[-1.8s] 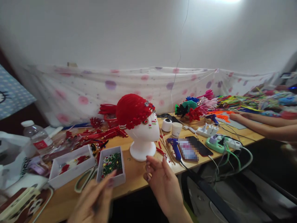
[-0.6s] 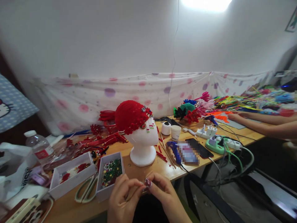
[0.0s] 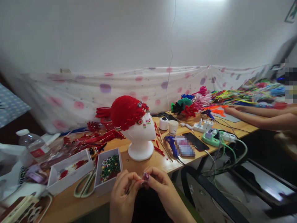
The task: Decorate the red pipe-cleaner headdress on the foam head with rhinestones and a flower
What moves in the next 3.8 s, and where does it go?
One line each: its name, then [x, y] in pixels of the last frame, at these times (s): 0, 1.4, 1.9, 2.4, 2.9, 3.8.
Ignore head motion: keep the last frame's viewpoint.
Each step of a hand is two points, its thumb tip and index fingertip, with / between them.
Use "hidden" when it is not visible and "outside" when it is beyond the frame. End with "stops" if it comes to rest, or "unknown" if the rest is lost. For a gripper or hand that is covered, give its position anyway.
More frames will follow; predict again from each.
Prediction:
small silver-backed rhinestone: [143, 180] [146, 185] [146, 187] [143, 193] [144, 187] [136, 197]
left hand: [142, 177]/[138, 183] [139, 185]/[142, 188] [137, 186]/[142, 191] [135, 188]/[138, 196] [140, 190]/[141, 191] [129, 193]/[132, 200]
right hand: [144, 175]/[144, 181] [153, 183]/[146, 190] [153, 186]/[146, 192] [155, 176]/[149, 183] [153, 185]/[143, 185] [147, 197]/[137, 199]

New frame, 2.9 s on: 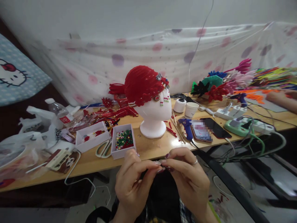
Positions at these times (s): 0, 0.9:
small silver-backed rhinestone: [160, 164] [152, 171]
left hand: [155, 165]/[158, 167] [145, 166]/[148, 172]
right hand: [169, 163]/[160, 162] [164, 173]/[156, 175]

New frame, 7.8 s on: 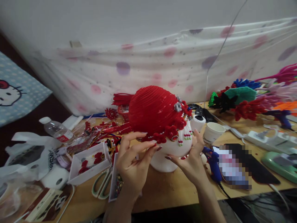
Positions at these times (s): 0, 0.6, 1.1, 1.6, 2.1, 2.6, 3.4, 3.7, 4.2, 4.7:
left hand: [154, 144]/[154, 143] [156, 141]/[157, 140] [158, 142]/[155, 135] [155, 143]/[156, 144] [153, 141]/[156, 142] [154, 142]/[140, 123] [158, 142]/[138, 117] [163, 189]/[151, 172] [170, 221]/[177, 212] [106, 201]/[118, 200]
right hand: [166, 154]/[195, 128] [166, 155]/[192, 130] [166, 155]/[192, 130] [166, 155]/[192, 130] [166, 156]/[192, 130] [166, 156]/[191, 131] [166, 155]/[191, 131] [204, 204]/[212, 170] [182, 213]/[175, 219] [174, 184]/[177, 201]

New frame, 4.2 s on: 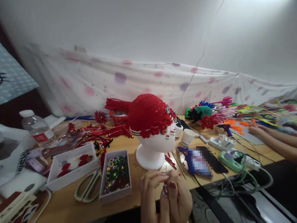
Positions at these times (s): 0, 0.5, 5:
blue hot glue gun: [188, 159] [188, 159] [202, 162]
left hand: [162, 187]/[166, 181] [107, 183]/[116, 186] [146, 151]/[147, 151]
right hand: [169, 182]/[164, 190] [163, 165]/[165, 181] [191, 159]/[186, 161]

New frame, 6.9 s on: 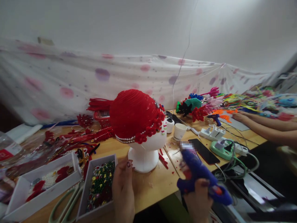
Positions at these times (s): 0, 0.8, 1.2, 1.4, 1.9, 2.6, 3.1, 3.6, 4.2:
small red rhinestone: [129, 161] [131, 170] [134, 176] [132, 175] [127, 175] [127, 175] [137, 148] [136, 141] hidden
left hand: [128, 163]/[129, 162] [132, 172]/[128, 171] [133, 176]/[130, 177] [134, 177]/[128, 175] [129, 179]/[125, 174] [129, 176]/[125, 175] [131, 151]/[137, 147] [132, 144]/[137, 138] [133, 144]/[134, 135]

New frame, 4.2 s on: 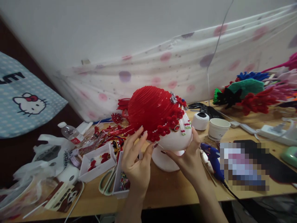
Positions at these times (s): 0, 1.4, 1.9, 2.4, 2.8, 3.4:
foam head with red headdress: [161, 123] [157, 124] [153, 125] stops
left hand: [149, 142]/[148, 134] [144, 139]/[136, 131] [148, 135]/[131, 123] [146, 135]/[131, 123] [143, 134]/[131, 122] [135, 134]/[127, 122]

